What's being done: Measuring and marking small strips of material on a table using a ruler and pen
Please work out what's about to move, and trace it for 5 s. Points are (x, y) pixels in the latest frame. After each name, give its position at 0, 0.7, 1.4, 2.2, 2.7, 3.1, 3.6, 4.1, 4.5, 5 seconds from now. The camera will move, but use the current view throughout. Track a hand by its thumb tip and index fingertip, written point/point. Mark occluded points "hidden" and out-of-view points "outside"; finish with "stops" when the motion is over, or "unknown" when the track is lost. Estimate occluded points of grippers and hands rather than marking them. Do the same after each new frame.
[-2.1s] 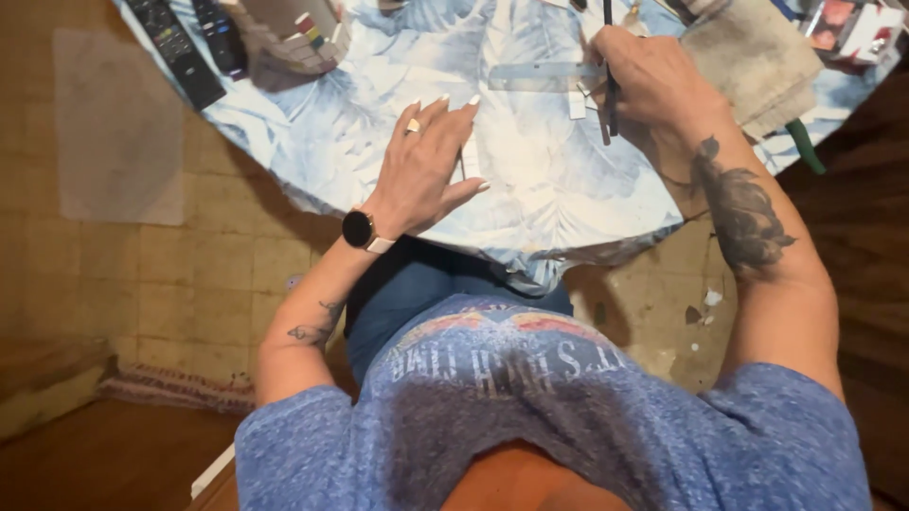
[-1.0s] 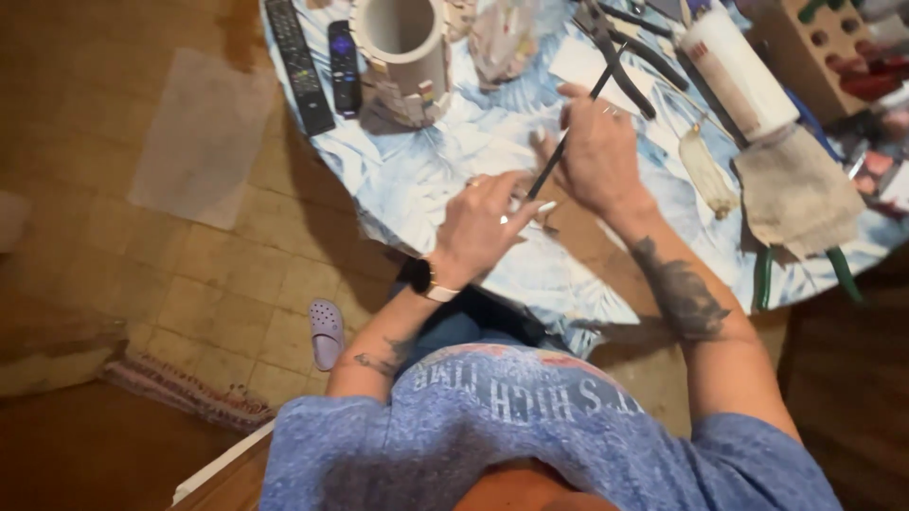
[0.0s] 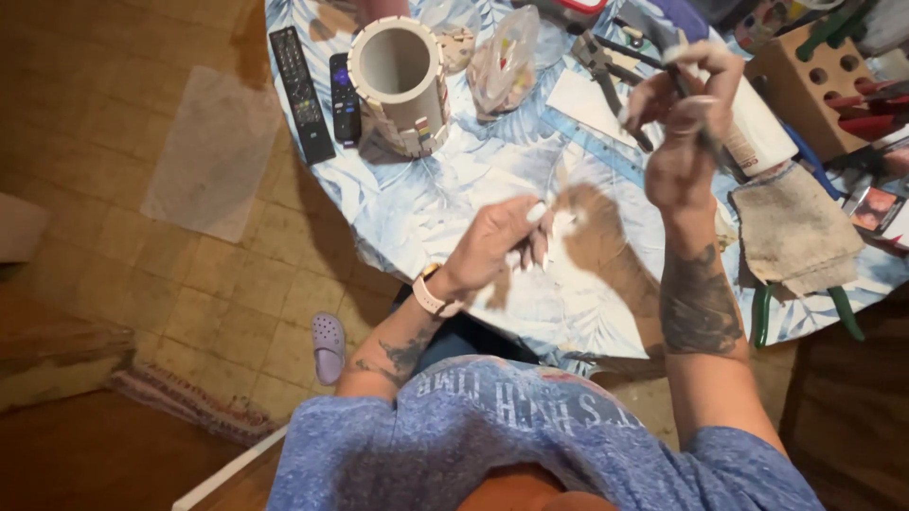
black marker pen: (687, 99) (654, 113) (648, 112) (619, 115) hidden hidden hidden hidden hidden hidden
black pen cap: (532, 186) (530, 167) (534, 175) (543, 173) hidden hidden hidden hidden hidden hidden
pistol-grip glass cutter: (724, 221) (724, 221) (724, 221) (724, 221) (724, 221) (724, 221) (672, 190) (543, 232) (600, 231) (568, 270)
white marked glass strip: hidden (501, 259) (501, 259) (501, 259) (501, 259) (502, 252) (490, 250) (490, 250) (529, 274) (529, 271)
left hand: (535, 218)/(549, 231) (531, 176)/(543, 157) (530, 185)/(546, 162) (534, 188)/(542, 165) (533, 202)/(527, 163) (509, 245)/(506, 216) (498, 286)/(480, 219) (507, 282)/(485, 212) (538, 303)/(531, 237) (536, 327)/(524, 252)
right hand: (698, 108)/(668, 60) (628, 115)/(600, 125) (615, 124)/(589, 135) (584, 128)/(571, 143) (597, 89)/(607, 118) unknown

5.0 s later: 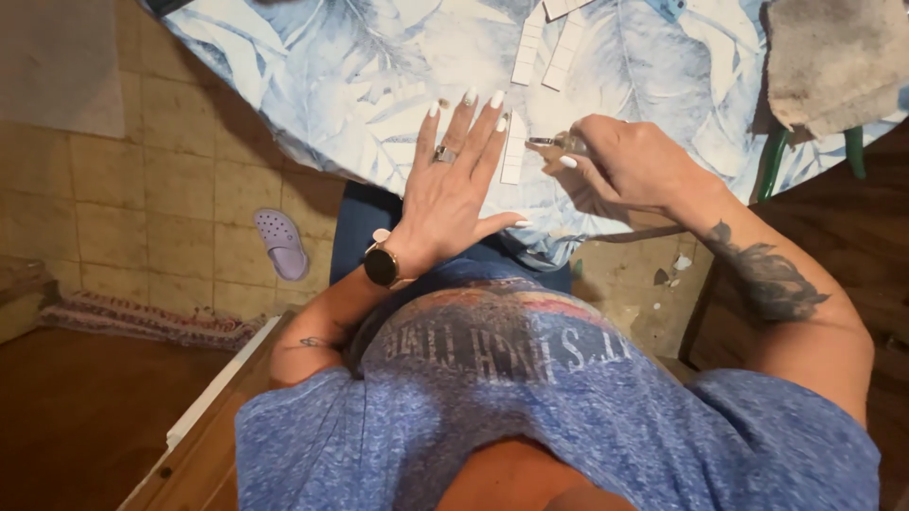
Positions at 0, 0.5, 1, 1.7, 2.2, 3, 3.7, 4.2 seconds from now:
pistol-grip glass cutter: (568, 143) (564, 143) (560, 143) (556, 137) (552, 135) (541, 136) (553, 156) (552, 158)
left hand: (525, 218)/(505, 122) (528, 219)/(506, 127) (526, 221)/(507, 126) (527, 218)/(508, 127) (535, 225)/(509, 127) (534, 223)/(507, 125) (530, 237)/(501, 144) (531, 244)/(502, 146)
right hand: (575, 160)/(583, 140) (572, 156)/(586, 149) (568, 159)/(583, 147) (562, 157)/(583, 149) (557, 156)/(580, 145) (548, 156)/(573, 145) (563, 175)/(579, 163) (558, 176)/(577, 168)

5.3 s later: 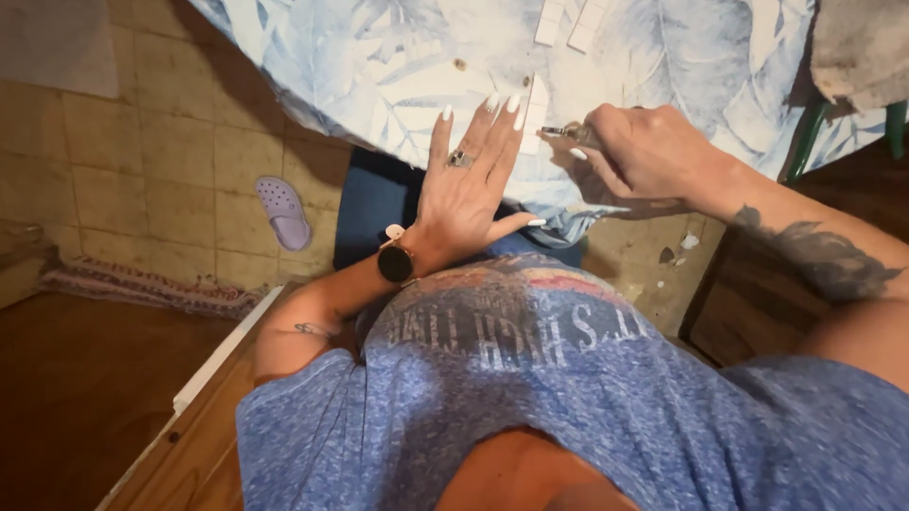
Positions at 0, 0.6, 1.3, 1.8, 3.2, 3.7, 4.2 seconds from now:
pistol-grip glass cutter: (578, 133) (576, 146) (576, 145) (573, 144) (707, 140) (709, 152) (692, 158)
left hand: (542, 217)/(521, 123) (544, 229)/(524, 123) (545, 225)/(525, 123) (546, 229)/(524, 126) (534, 161)/(540, 53) (571, 83)/outside (559, 68)/outside
right hand: (584, 152)/(604, 140) (583, 161)/(600, 146) (583, 160)/(603, 148) (576, 161)/(599, 151) (697, 146)/(689, 155) (699, 160)/(689, 167) (679, 167)/(671, 167)

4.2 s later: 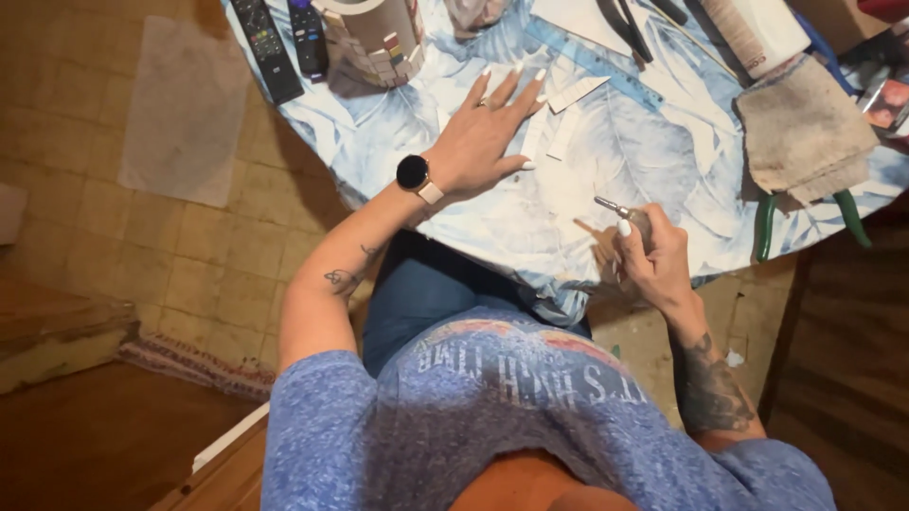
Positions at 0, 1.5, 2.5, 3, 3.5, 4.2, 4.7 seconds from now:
pistol-grip glass cutter: (636, 221) (566, 208) (563, 208) (559, 206) (558, 204) (548, 203) (561, 212)
white marked glass strip: (535, 131) (523, 209) stops
left hand: (533, 162)/(542, 79) (521, 252)/(513, 181) (529, 268)/(517, 187) (530, 267)/(517, 187) (538, 274)/(518, 187) (537, 269)/(517, 185) (538, 276)/(514, 196)
right hand: (624, 226)/(625, 231) (571, 218)/(588, 211) (568, 219)/(585, 210) (562, 213)/(581, 207) (559, 214)/(577, 205) (549, 212)/(567, 205) (565, 221)/(581, 216)

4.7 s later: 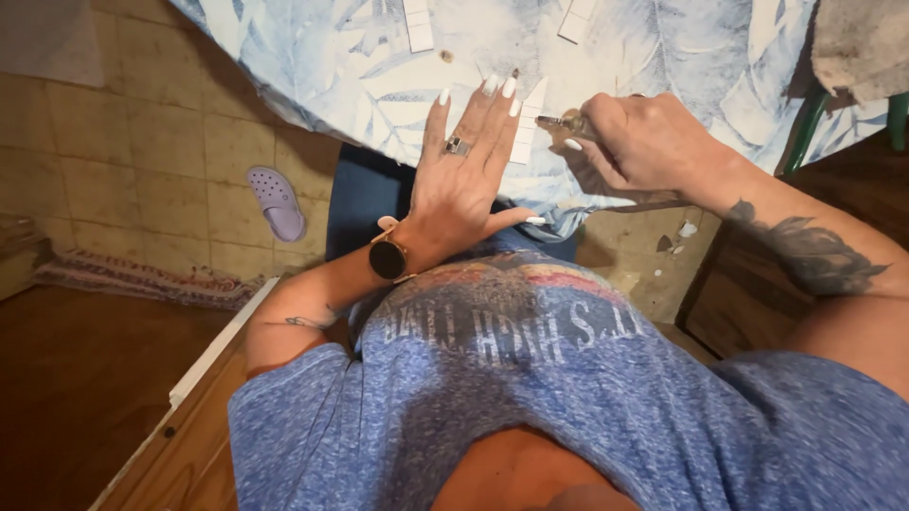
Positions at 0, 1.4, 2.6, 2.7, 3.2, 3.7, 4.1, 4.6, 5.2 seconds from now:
pistol-grip glass cutter: (575, 125) (571, 126) (569, 138) (569, 138) (570, 140) (570, 139) (565, 136) (553, 138) (567, 155)
left hand: (545, 216)/(516, 109) (547, 216)/(519, 111) (535, 224)/(513, 122) (535, 225)/(515, 122) (535, 225)/(516, 123) (540, 226)/(517, 124) (547, 241)/(517, 122) (544, 235)/(518, 123) (528, 229)/(513, 133)
right hand: (580, 139)/(601, 130) (575, 142)/(601, 131) (575, 153)/(600, 142) (575, 151)/(599, 140) (575, 154)/(600, 141) (573, 155)/(598, 146) (570, 155)/(594, 142) (556, 154)/(580, 144) (574, 171)/(599, 158)

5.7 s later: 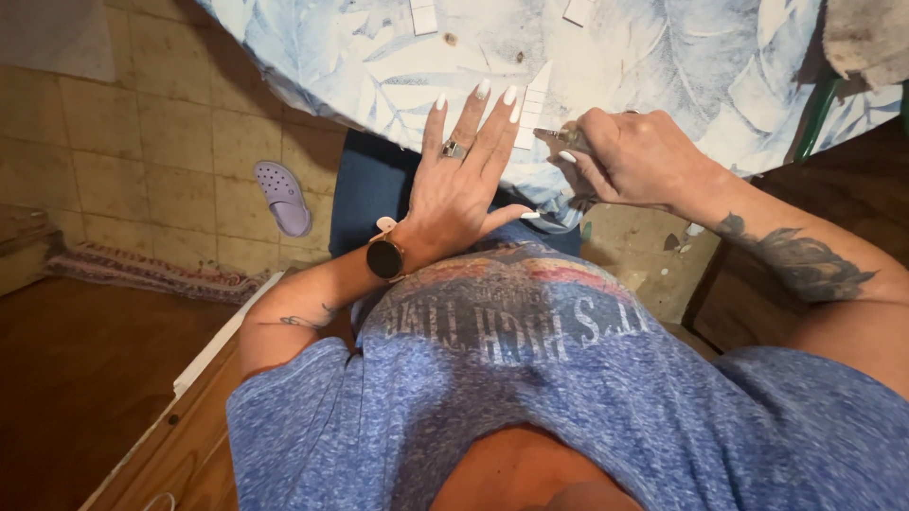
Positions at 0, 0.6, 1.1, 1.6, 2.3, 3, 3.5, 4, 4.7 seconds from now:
pistol-grip glass cutter: (570, 138) (560, 135) (595, 123) (662, 164) (678, 170) (581, 118) stops
white marked glass strip: (531, 109) (533, 109) (534, 132) (505, 54) outside hidden hidden hidden hidden
white marked glass strip: (578, 11) (578, 11) (578, 11) (578, 11) (550, 74) (525, 128) stops
left hand: (535, 212)/(518, 115) (541, 221)/(519, 115) (541, 186)/(537, 105) (502, 2)/outside (574, 88)/outside (525, 168)/(517, 74) (530, 190)/(517, 93) (540, 201)/(517, 88) (532, 194)/(523, 89)
right hand: (572, 153)/(597, 140) (565, 151)/(586, 136) (601, 126)/(596, 125) (650, 171)/(652, 175) (664, 180)/(662, 182) (584, 133)/(609, 119) stops

